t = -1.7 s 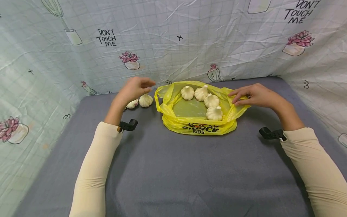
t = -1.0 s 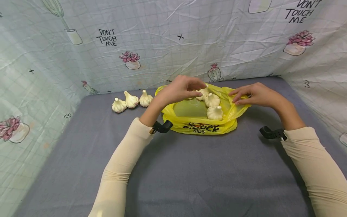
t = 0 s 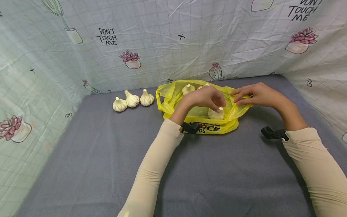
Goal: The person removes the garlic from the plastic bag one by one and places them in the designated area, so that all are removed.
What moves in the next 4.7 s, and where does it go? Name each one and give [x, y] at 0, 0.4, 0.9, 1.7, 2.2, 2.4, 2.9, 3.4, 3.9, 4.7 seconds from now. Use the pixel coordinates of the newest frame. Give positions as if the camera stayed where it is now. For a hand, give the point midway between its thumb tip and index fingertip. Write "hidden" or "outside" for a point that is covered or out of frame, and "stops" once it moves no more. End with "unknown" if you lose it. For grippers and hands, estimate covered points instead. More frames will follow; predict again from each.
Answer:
white garlic bulb: [216, 114] [215, 114] [215, 114] [215, 113] [214, 114] [214, 114] [211, 116] [210, 113] [200, 107] [182, 104]
left hand: [222, 110] [218, 109] [219, 108] [218, 109] [218, 109] [217, 110] [217, 113] [213, 109] [202, 101] [181, 98]

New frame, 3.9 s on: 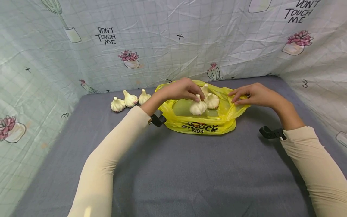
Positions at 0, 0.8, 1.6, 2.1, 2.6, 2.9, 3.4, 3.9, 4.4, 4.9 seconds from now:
white garlic bulb: [198, 107] [180, 103] [160, 106] [147, 108] [133, 111] [127, 112] [119, 113] [112, 114] stops
left hand: [201, 101] [180, 97] [159, 99] [145, 103] [131, 105] [125, 106] [116, 107] [110, 108] [112, 110] [113, 107]

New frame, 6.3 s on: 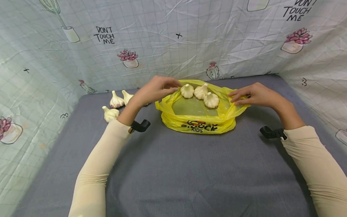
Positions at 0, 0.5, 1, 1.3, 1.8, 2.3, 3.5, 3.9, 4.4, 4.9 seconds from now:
white garlic bulb: [211, 101] [211, 101] [211, 101] [211, 101] [211, 103] [210, 106] [194, 108] [186, 107] [183, 103] [174, 101]
left hand: [179, 88] [200, 91] [208, 94] [210, 95] [212, 98] [214, 101] [201, 98] [193, 97] [188, 93] [178, 92]

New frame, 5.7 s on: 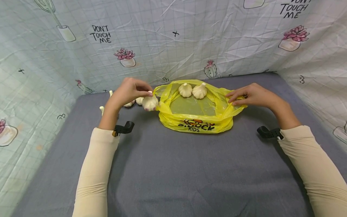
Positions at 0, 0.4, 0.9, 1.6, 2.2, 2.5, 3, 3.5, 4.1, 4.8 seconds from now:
white garlic bulb: [150, 102] [142, 104] [131, 107] [127, 109] stops
left hand: [151, 94] [143, 96] [131, 99] [126, 101] [122, 102] [123, 103] [123, 105] [123, 104] [140, 97] [166, 91]

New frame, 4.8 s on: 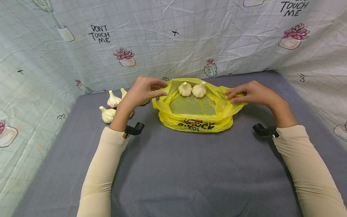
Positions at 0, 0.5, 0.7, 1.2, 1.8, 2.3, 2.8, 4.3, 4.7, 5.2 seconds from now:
white garlic bulb: [199, 90] [199, 90] [199, 90] [199, 90] [199, 91] [199, 92] [200, 94] [182, 97] [179, 97] [173, 100]
left hand: [166, 91] [185, 88] [189, 88] [199, 85] [204, 85] [204, 87] [203, 89] [186, 91] [182, 91] [176, 93]

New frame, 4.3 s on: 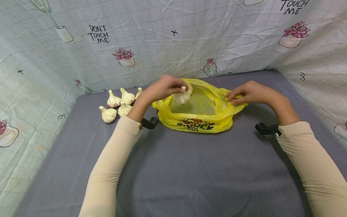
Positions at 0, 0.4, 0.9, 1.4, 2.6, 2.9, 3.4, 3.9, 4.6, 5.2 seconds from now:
white garlic bulb: [182, 96] [179, 97] [173, 100] [167, 100] [157, 101] [154, 102] [149, 101] [145, 102] [141, 104] [140, 107]
left hand: [186, 91] [182, 91] [176, 93] [170, 93] [158, 94] [156, 94] [150, 93] [146, 95] [141, 98] [140, 102]

